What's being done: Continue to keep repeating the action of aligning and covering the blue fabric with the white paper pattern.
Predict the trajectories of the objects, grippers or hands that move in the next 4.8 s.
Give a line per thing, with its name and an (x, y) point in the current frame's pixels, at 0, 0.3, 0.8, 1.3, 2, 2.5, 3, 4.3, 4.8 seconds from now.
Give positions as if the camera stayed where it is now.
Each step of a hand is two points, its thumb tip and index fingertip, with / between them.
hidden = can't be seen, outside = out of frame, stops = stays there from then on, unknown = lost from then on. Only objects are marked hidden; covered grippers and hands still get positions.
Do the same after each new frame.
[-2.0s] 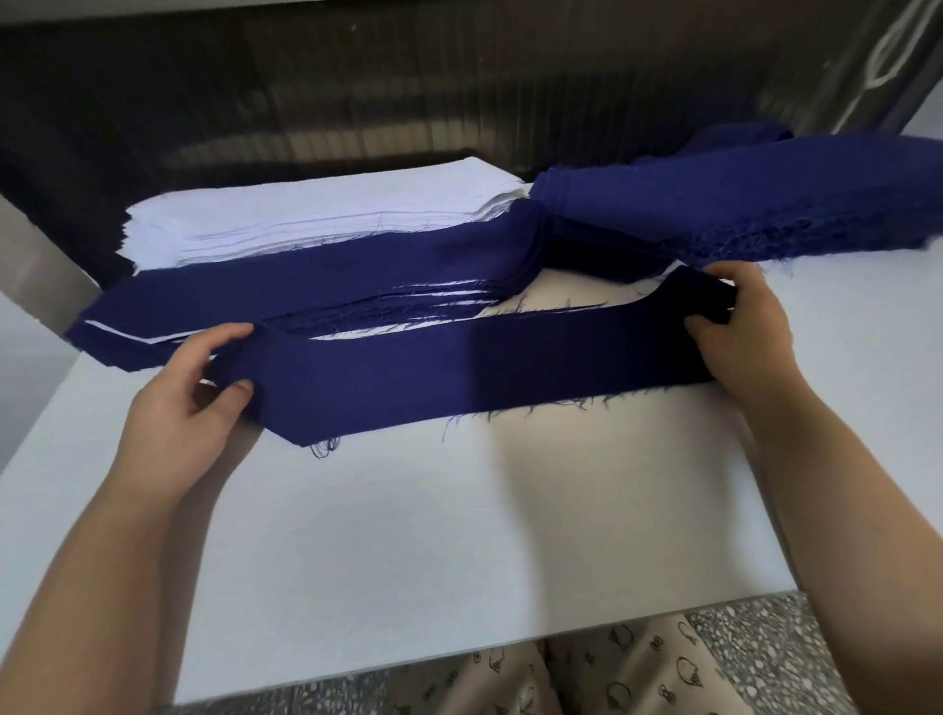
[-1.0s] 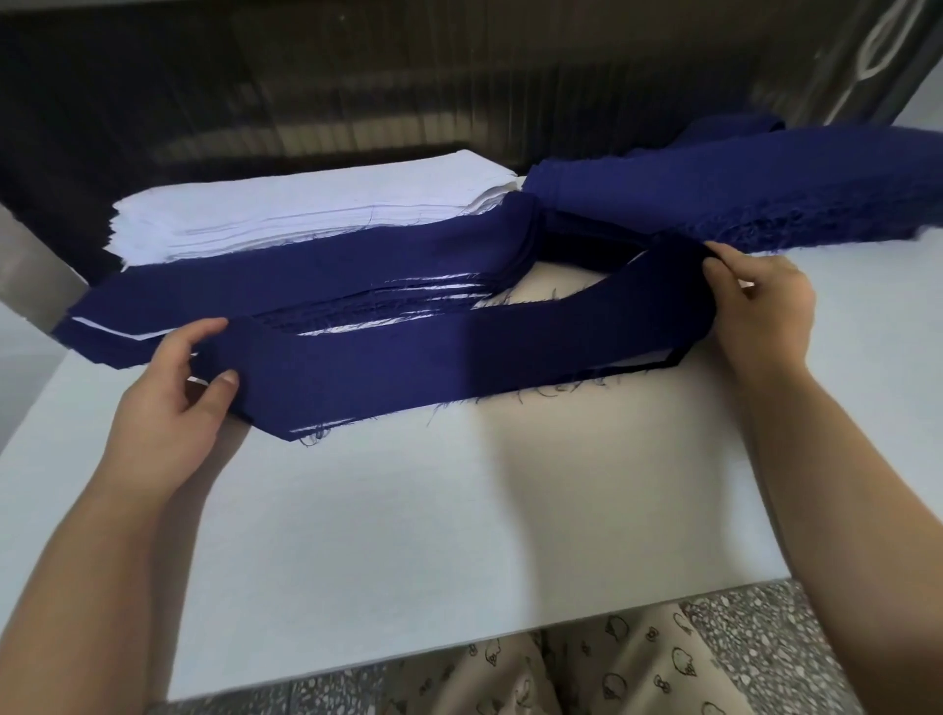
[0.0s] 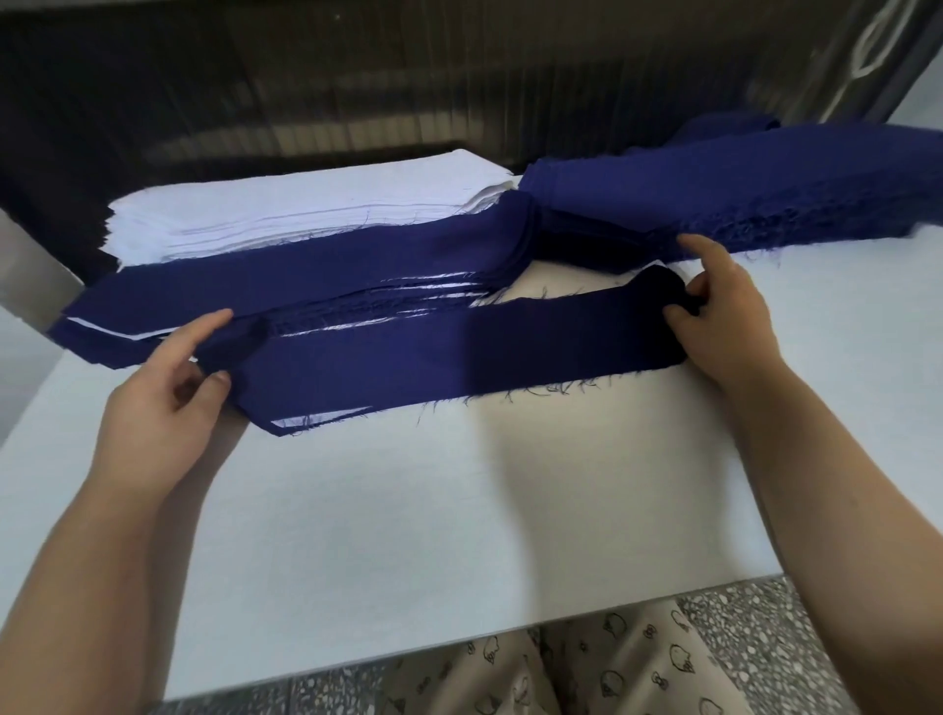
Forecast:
layered blue fabric strip with white lining: (457, 351) (453, 351) (435, 354) (366, 294) (289, 261) (273, 237) (305, 231) stops
blue fabric strip: (748, 168) (748, 168) (748, 168) (748, 168) (748, 168) (748, 168) (748, 168) (673, 211) (613, 213)
left hand: (221, 371)/(224, 310) (233, 377)/(252, 360) (223, 353)/(226, 318) (146, 337)/(128, 297) (140, 331)/(98, 290) (193, 319)/(102, 336) (340, 300)/(290, 273) (403, 263)/(446, 247) (386, 284)/(387, 267)
right hand: (676, 306)/(682, 234) (699, 310)/(677, 229) (701, 298)/(651, 278) (649, 274)/(601, 269) (519, 209)/(491, 216) (524, 208)/(509, 191) (573, 199)/(570, 178) (460, 285)/(460, 302) (556, 315)/(519, 265)

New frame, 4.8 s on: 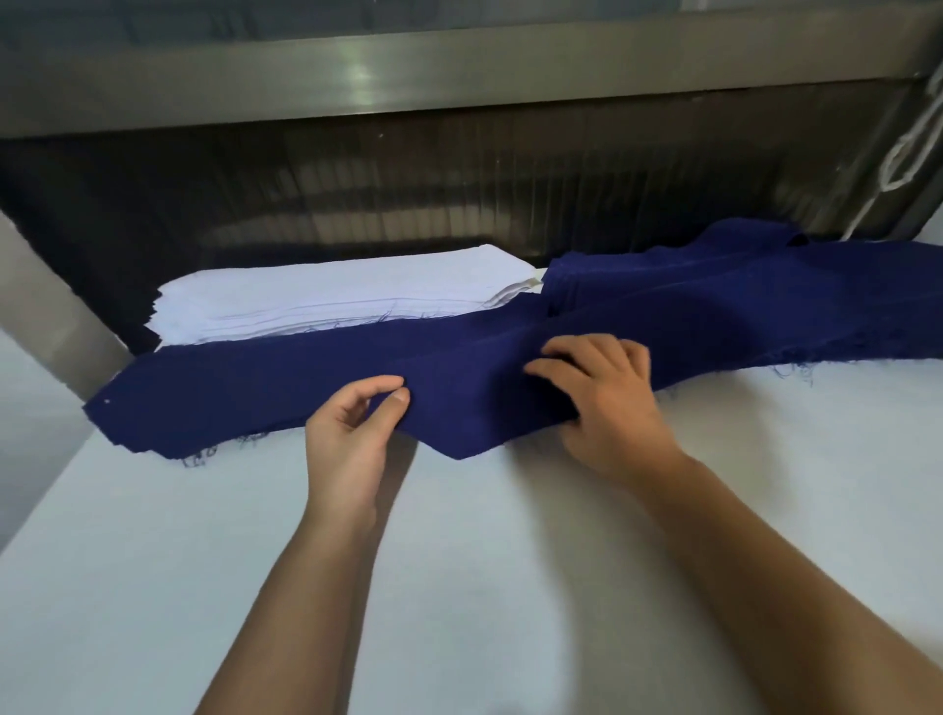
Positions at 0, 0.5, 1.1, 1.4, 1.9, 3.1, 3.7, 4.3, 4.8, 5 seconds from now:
blue fabric strip: (634, 327) (517, 422) (509, 456) (459, 465) (462, 494) stops
white paper pattern: (342, 283) (342, 283) (342, 283) (342, 283) (342, 283) (338, 278) (375, 285) (458, 403) (466, 448) (466, 448)
left hand: (402, 390)/(404, 376) (306, 412)/(321, 392) (417, 427)/(390, 429) (362, 423)/(336, 432) (342, 304)/(302, 287) (268, 306)/(278, 307) (318, 315)/(315, 305) (338, 451)/(349, 450) (261, 448)/(286, 436) (271, 458)/(284, 449)
right hand: (573, 427)/(536, 375) (523, 446)/(515, 444) (538, 434)/(531, 423) (499, 430)/(492, 428) (438, 294)/(443, 255) (439, 265)/(445, 269) (493, 265)/(495, 270) (614, 380)/(607, 359) (653, 403)/(649, 356) (656, 422)/(630, 402)

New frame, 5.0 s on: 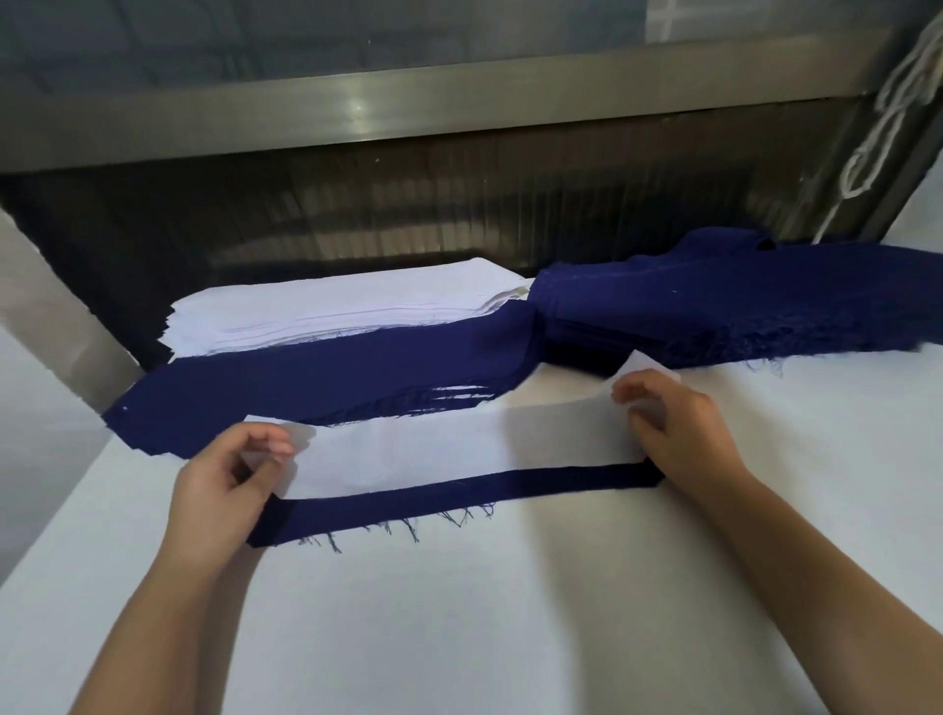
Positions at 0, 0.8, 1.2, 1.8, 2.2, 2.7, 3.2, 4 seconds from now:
white paper pattern: (460, 442) (459, 454) (454, 459) (462, 454) stops
left hand: (279, 456)/(291, 446) (266, 475)/(288, 453) (251, 476)/(278, 459) (260, 478)/(295, 463) (255, 476)/(287, 469) (265, 480)/(293, 472) (270, 483)/(299, 463) (268, 478)/(252, 425)
right hand: (636, 414)/(611, 396) (655, 418)/(632, 404) (642, 431)/(619, 423) (657, 422)/(632, 409) (654, 431)/(623, 410) (660, 429)/(625, 409) (655, 423)/(626, 409) (642, 432)/(618, 415)

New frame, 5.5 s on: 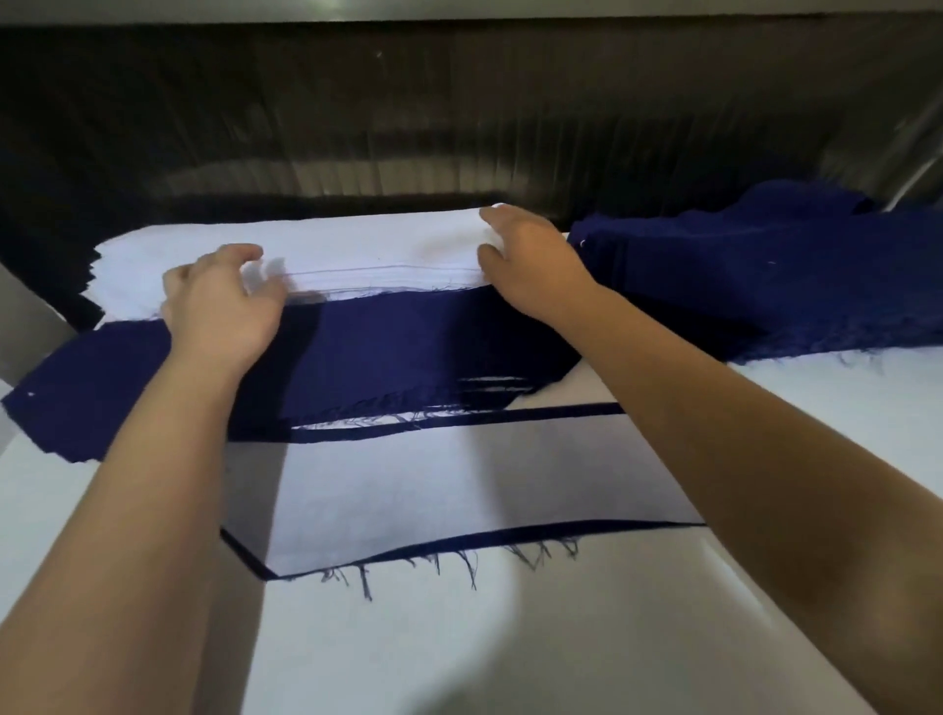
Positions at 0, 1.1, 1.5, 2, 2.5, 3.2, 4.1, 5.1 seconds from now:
white paper pattern: (327, 245) (337, 246) (341, 235) (362, 264) (432, 381) (493, 468) (514, 483) (514, 481)
left hand: (270, 269)/(252, 245) (241, 269)/(236, 269) (208, 249)/(208, 246) (231, 295)/(219, 295) (264, 443)/(269, 440) (252, 461)/(272, 456) (246, 474)/(254, 463) (272, 487)/(294, 486)
right hand: (485, 242)/(486, 212) (469, 233)/(492, 251) (507, 201)/(496, 197) (534, 244)/(521, 235) (621, 361)/(611, 348) (725, 406)/(702, 392) (769, 422)/(748, 424) (770, 431)/(725, 424)

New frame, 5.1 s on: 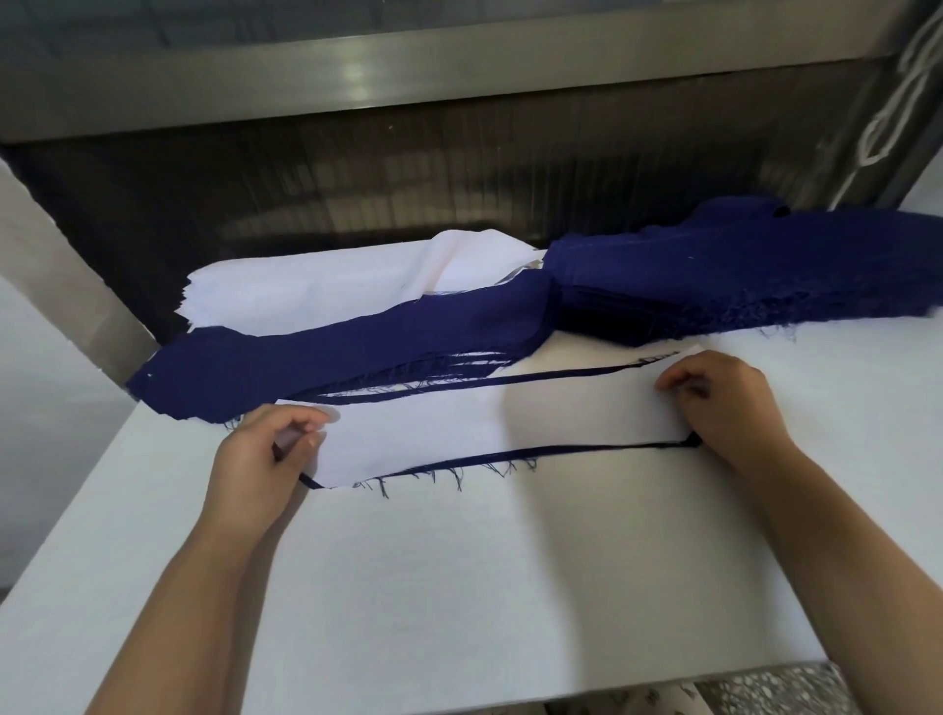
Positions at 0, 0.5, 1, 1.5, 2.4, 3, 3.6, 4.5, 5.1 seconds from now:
blue fabric strip: (759, 257) (759, 257) (759, 257) (759, 257) (759, 257) (771, 249) (755, 254) (551, 328) (497, 372)
left hand: (316, 431)/(332, 422) (311, 431)/(330, 421) (289, 442)/(325, 422) (298, 435)/(326, 423) (340, 380)/(344, 373) (392, 375)/(391, 354) (411, 371)/(408, 335) (379, 354)/(376, 355) (304, 407)/(319, 364)
right hand: (695, 386)/(661, 383) (697, 384)/(662, 380) (687, 385)/(658, 379) (687, 388)/(656, 385) (619, 292)/(626, 253) (627, 262)/(634, 270) (584, 254)/(585, 259) (630, 335)/(613, 292) (660, 356)/(646, 342)

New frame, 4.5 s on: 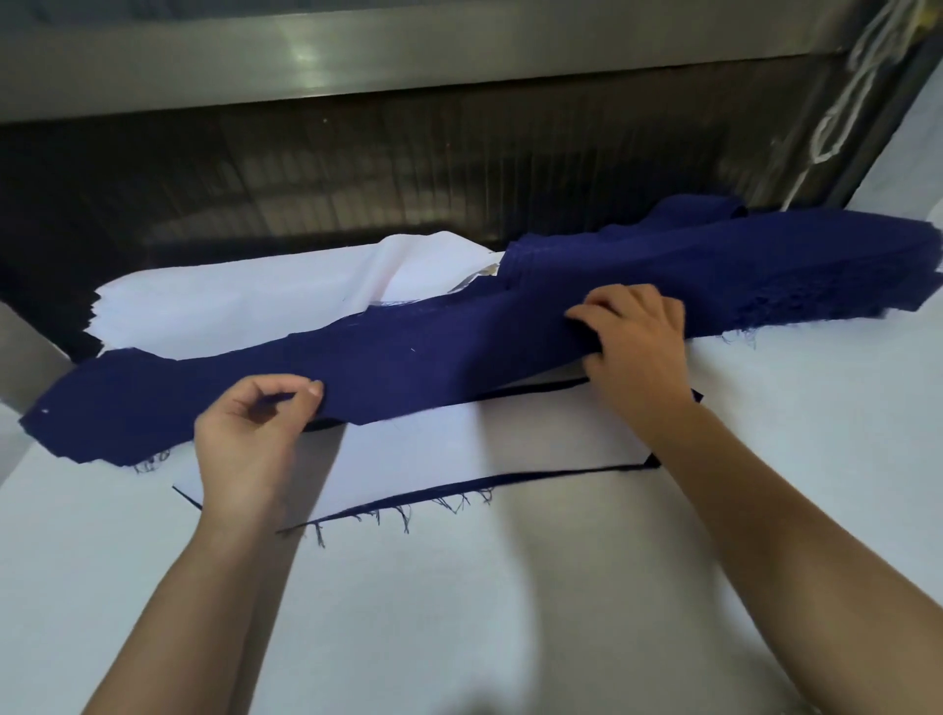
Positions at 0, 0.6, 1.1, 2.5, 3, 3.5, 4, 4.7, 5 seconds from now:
blue fabric strip: (508, 339) (454, 394) (445, 448) (431, 449) (431, 452) (431, 449) (426, 432) (311, 362) (301, 358)
left hand: (312, 381)/(307, 383) (228, 443)/(240, 397) (217, 455)/(228, 432) (216, 470)/(187, 445) (203, 457)/(206, 404) (200, 482)/(262, 453) (168, 472)/(210, 455) (132, 394)/(147, 385) (129, 388)/(133, 375)
right hand: (590, 347)/(571, 302) (621, 372)/(606, 357) (642, 442)/(602, 418) (650, 409)/(663, 370) (686, 411)/(655, 358) (665, 419)/(629, 407) (662, 395)/(634, 391) (503, 305)/(483, 299) (484, 313)/(469, 298)

